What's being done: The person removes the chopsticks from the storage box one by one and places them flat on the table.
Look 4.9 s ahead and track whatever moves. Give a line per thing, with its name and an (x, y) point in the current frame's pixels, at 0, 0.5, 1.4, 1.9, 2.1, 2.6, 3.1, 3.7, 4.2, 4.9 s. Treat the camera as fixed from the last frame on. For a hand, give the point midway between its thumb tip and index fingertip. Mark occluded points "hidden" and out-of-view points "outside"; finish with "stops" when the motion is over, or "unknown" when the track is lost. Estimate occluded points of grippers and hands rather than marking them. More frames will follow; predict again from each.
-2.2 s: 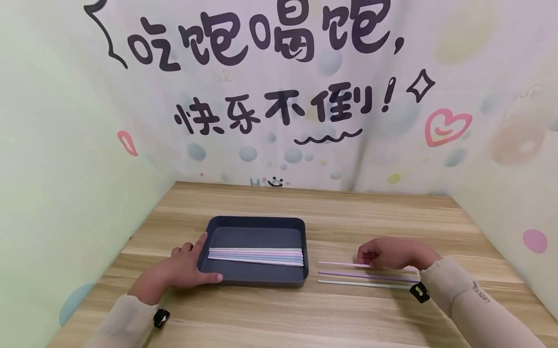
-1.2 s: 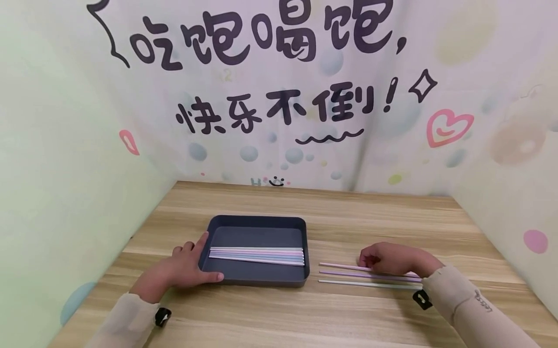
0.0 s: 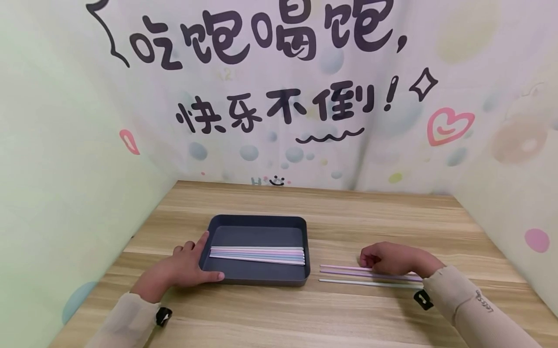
right hand: (370, 267) (366, 261) (301, 230) (275, 225) (270, 224) (258, 229) (257, 241) stops

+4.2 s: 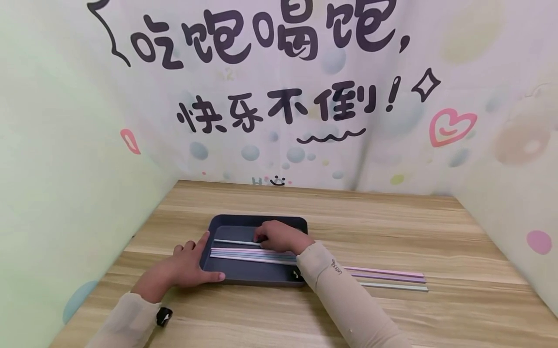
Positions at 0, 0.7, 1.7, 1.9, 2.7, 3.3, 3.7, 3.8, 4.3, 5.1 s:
pale green chopstick: (260, 244) (260, 243) (259, 243) (257, 242) (276, 232) (309, 234) (330, 237) (336, 239) (358, 248) (369, 261)
right hand: (257, 244) (257, 243) (257, 242) (255, 241) (277, 233) (308, 234) (331, 238) (336, 240) (359, 247) (370, 261)

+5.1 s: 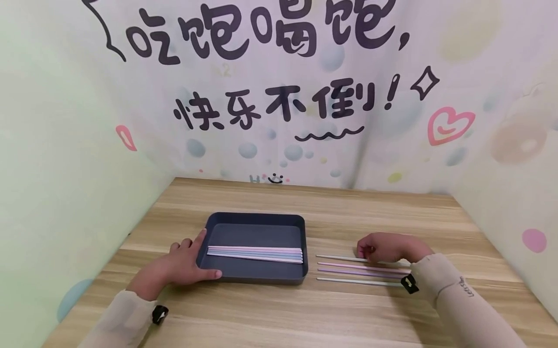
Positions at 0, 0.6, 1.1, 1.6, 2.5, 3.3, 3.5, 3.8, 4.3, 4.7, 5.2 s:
right hand: (367, 259) (367, 260) (367, 261) (368, 260) (368, 259) (333, 241) (320, 242) (304, 242) (282, 236) (271, 237) (263, 234)

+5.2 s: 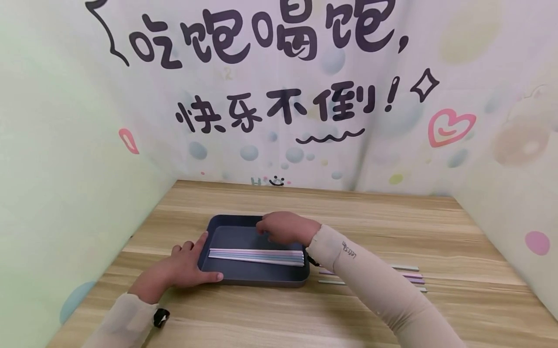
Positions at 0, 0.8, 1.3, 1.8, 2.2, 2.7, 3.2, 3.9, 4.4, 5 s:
pale pinkish-white chopstick: hidden (256, 250) (256, 249) (257, 246) (256, 247) (254, 243) (257, 239) (281, 232) (307, 232) (344, 235)
right hand: (264, 236) (254, 246) (255, 246) (253, 246) (252, 246) (251, 241) (254, 237) (281, 232) (306, 234) (344, 236)

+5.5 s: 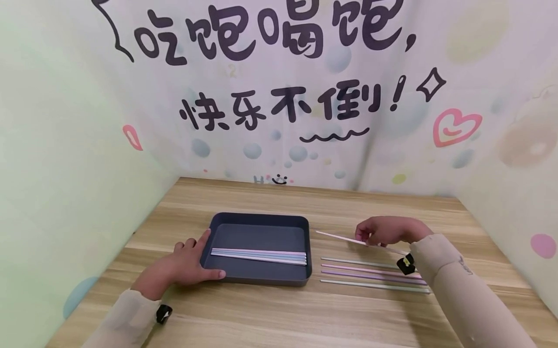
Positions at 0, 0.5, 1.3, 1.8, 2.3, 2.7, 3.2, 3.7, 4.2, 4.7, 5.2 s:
pale pinkish-white chopstick: (364, 244) (370, 252) (370, 257) stops
right hand: (364, 244) (373, 253) (372, 256) (371, 256) (371, 257) (371, 257) (371, 256) (350, 242) (325, 236) (298, 234) (277, 239)

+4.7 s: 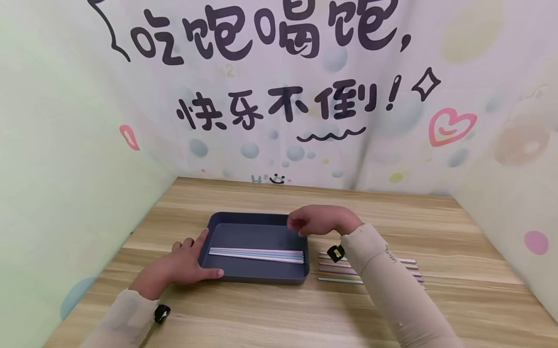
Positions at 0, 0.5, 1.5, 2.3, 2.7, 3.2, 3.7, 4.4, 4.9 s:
lilac-pink chopstick: (256, 249) (256, 249) (256, 249) (256, 250) (256, 250) (257, 244) (259, 246) (261, 238) (279, 236)
right hand: (295, 233) (274, 238) (259, 250) (259, 248) (258, 248) (257, 245) (261, 245) (265, 239) (283, 237)

